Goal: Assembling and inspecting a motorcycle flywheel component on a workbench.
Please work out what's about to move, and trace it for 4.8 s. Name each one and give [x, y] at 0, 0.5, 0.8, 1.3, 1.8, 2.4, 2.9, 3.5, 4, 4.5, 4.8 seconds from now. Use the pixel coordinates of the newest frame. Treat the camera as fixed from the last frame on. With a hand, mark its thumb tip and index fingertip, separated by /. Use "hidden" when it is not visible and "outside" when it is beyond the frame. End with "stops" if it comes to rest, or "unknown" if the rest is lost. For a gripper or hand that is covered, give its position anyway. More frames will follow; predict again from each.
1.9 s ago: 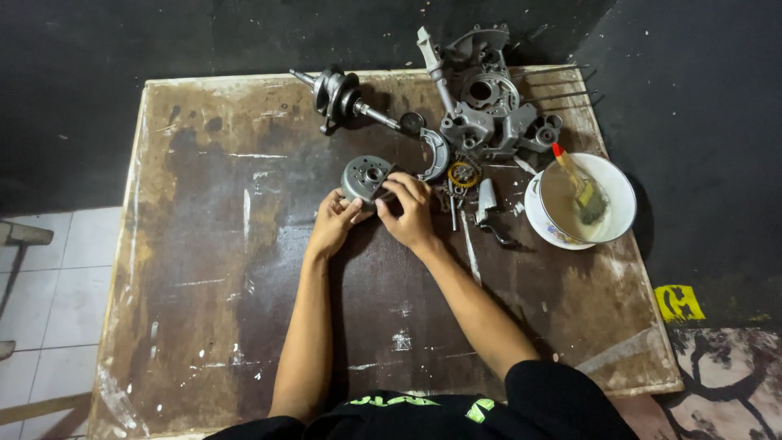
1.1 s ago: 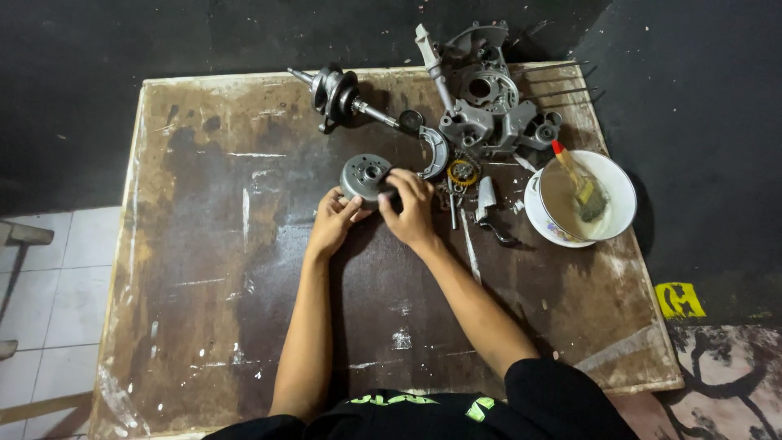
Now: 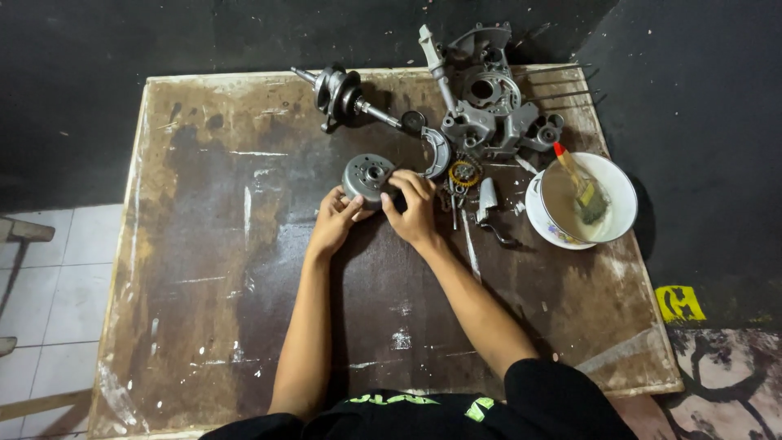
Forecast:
small dark piece of sandpaper: [391, 186] [386, 192] [380, 200] [398, 187] [394, 187] [396, 185] [382, 201] [388, 194] stops
right hand: [383, 196]/[390, 180] [381, 203]/[388, 190] [376, 209]/[383, 196] [389, 194]/[393, 184] [387, 196]/[393, 183] [384, 195]/[391, 185] [380, 203]/[385, 196] [372, 212]/[388, 185] [370, 213]/[385, 189] [380, 201]/[389, 189] [383, 200]/[389, 192]

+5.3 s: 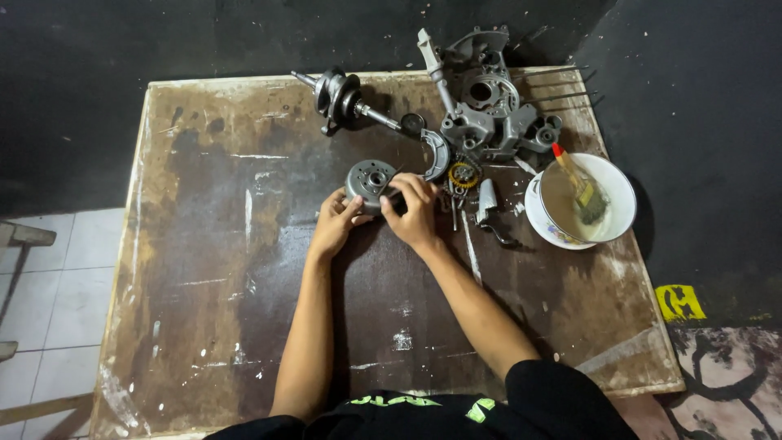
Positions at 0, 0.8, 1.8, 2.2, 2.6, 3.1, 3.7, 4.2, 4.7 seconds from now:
small dark piece of sandpaper: [391, 192] [389, 196] [389, 193] [381, 200] [383, 193] [380, 198] [387, 191] [370, 206] [392, 190]
left hand: [359, 198]/[362, 187] [359, 198]/[362, 189] [346, 194]/[357, 197] [355, 199]/[358, 191] [339, 191]/[356, 192] [349, 195]/[355, 193] stops
right hand: [382, 200]/[389, 190] [375, 208]/[390, 188] [371, 218]/[388, 186] [373, 216]/[384, 193] [373, 212]/[384, 187] [377, 209]/[384, 193] [377, 208]/[389, 190] [370, 216]/[376, 200] [382, 199]/[390, 190]

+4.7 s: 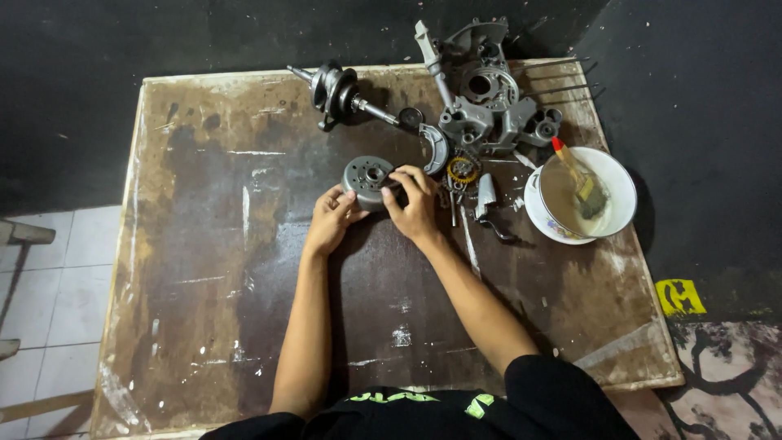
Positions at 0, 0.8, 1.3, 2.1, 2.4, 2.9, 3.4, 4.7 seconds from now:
small dark piece of sandpaper: [392, 183] [379, 193] [383, 192] [393, 183] [394, 181] [390, 182] [395, 181] [376, 199]
right hand: [382, 193]/[390, 183] [377, 201]/[383, 192] [379, 199]/[384, 189] [385, 191]/[392, 180] [386, 189]/[394, 174] [383, 192]/[392, 176] [383, 195]/[391, 180] [373, 212]/[381, 193]

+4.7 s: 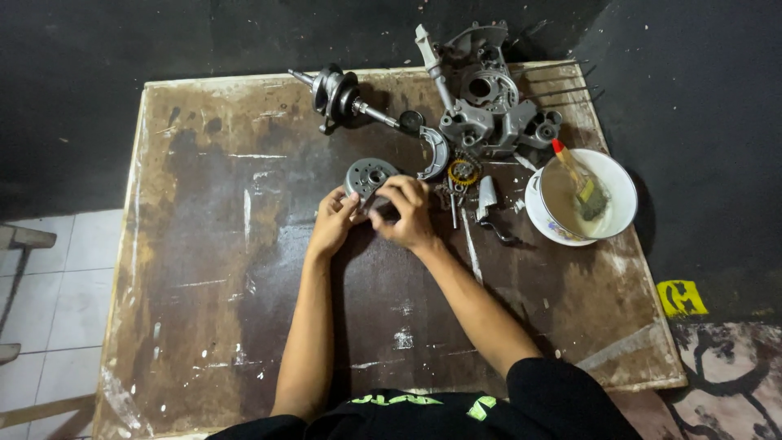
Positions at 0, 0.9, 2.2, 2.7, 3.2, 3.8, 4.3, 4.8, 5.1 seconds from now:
small dark piece of sandpaper: [376, 200] [382, 194] [386, 190] [375, 200] [393, 184] [385, 193] [385, 192] [387, 191] [395, 183]
right hand: [373, 213]/[382, 195] [382, 211]/[384, 191] [378, 204]/[383, 193] [374, 210]/[380, 194] [386, 192]/[391, 182] [382, 197]/[387, 188] [379, 201]/[389, 185] [378, 200]/[385, 190] [388, 190]/[389, 185]

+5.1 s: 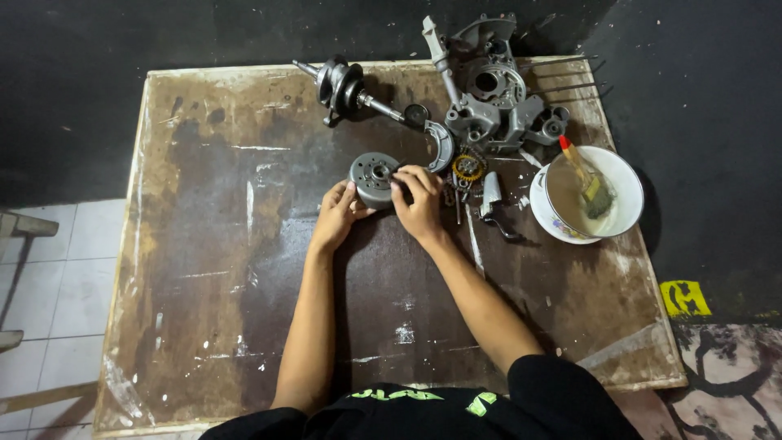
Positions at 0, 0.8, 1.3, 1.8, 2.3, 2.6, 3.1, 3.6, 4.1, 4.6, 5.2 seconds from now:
small dark piece of sandpaper: [398, 180] [396, 184] [388, 189] [390, 188] [384, 196] [383, 198] [388, 193] [379, 196] [378, 201] [387, 192] [387, 191]
right hand: [391, 187]/[393, 181] [392, 191]/[392, 183] [386, 193]/[386, 187] [384, 199]/[391, 185] [376, 207]/[386, 192] [372, 214]/[387, 189] [371, 212]/[389, 183] stops

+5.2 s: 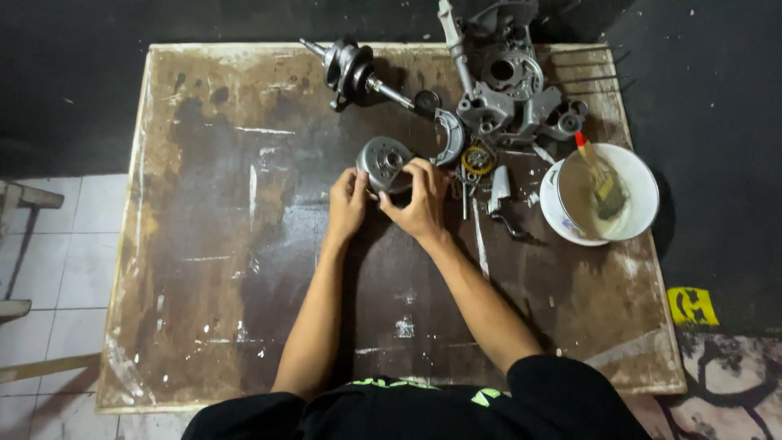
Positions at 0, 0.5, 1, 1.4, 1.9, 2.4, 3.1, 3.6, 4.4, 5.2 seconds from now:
left hand: [365, 173]/[372, 175] [372, 169]/[373, 175] [371, 165]/[372, 173] [371, 164]/[370, 177] stops

